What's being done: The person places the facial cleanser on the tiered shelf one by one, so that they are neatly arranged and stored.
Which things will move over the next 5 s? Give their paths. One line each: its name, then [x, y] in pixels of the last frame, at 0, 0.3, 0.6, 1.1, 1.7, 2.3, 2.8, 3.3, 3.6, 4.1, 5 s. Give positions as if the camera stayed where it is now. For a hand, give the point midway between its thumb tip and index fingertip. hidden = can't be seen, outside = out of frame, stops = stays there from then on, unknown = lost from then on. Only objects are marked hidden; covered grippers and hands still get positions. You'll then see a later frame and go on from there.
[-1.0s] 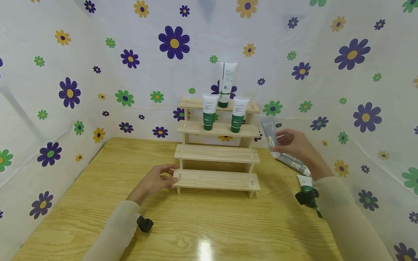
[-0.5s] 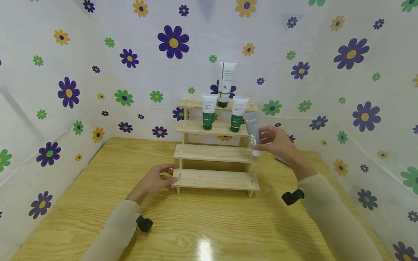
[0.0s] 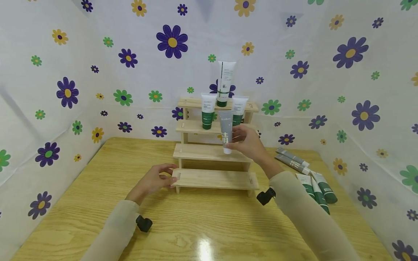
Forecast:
gray tube with white cap: [226, 131] [214, 131] [202, 131] [195, 134] [191, 135] stops
right hand: [228, 137] [216, 137] [204, 138] [197, 140] [193, 141] [203, 143] [242, 144] [273, 148] [283, 154] [293, 161] [293, 163]

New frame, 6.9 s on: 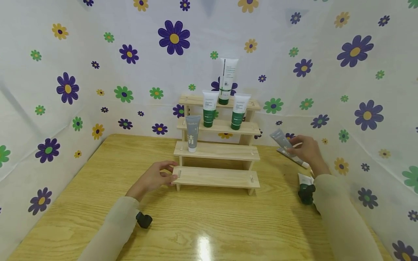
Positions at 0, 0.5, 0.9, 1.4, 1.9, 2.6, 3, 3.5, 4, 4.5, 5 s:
gray tube with white cap: [283, 143] [277, 137] [270, 135] [255, 134] [236, 135] [223, 134] stops
right hand: [287, 146] [280, 141] [272, 138] [258, 137] [239, 138] [226, 138] stops

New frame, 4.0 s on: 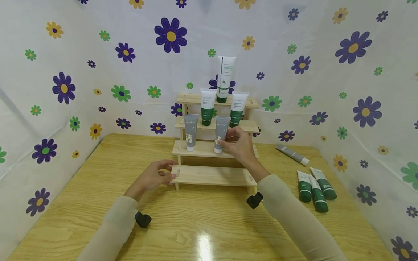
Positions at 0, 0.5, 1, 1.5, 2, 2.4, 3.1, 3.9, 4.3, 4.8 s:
gray tube with white cap: [293, 154] [293, 154] [293, 154] [293, 154] [293, 154] [293, 154] [293, 154] [289, 154] [284, 158] [284, 159]
right hand: [223, 138] [222, 138] [222, 138] [236, 136] [261, 144] [276, 150] [292, 153] [294, 156] [289, 158] [289, 160]

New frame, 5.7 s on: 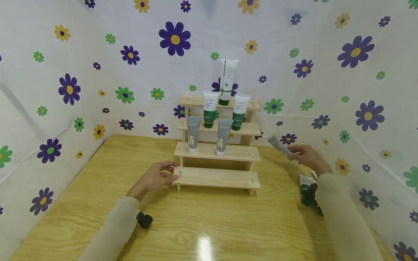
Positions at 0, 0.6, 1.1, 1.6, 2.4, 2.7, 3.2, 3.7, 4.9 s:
gray tube with white cap: [281, 148] [277, 144] [273, 139] [261, 135] [249, 138] stops
right hand: [287, 151] [281, 147] [273, 143] [262, 140] [249, 140] stops

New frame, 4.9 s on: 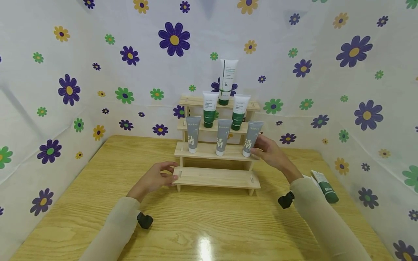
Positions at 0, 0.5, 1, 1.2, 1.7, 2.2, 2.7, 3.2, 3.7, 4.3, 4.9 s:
white and green tube: [305, 187] [305, 187] [305, 187] [305, 187] [305, 187] [306, 189] [299, 188] [291, 186] [279, 172] [269, 170] [233, 165]
right hand: [249, 142] [250, 141] [269, 144] [278, 153] [294, 170] [305, 179] [298, 180] [291, 181] [278, 169] [268, 168] [235, 162]

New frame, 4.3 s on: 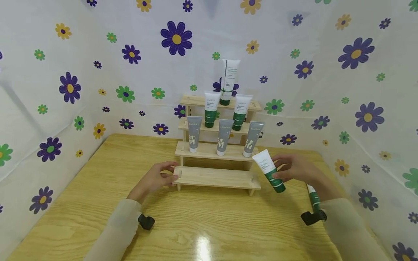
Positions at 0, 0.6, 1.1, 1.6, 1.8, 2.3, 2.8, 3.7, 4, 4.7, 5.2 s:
white and green tube: [270, 171] [233, 165] [209, 163] [195, 163] [193, 164] stops
right hand: [269, 168] [236, 162] [212, 160] [199, 161] [197, 162] [195, 163] [194, 165] [242, 162] [267, 163] [308, 177] [317, 189]

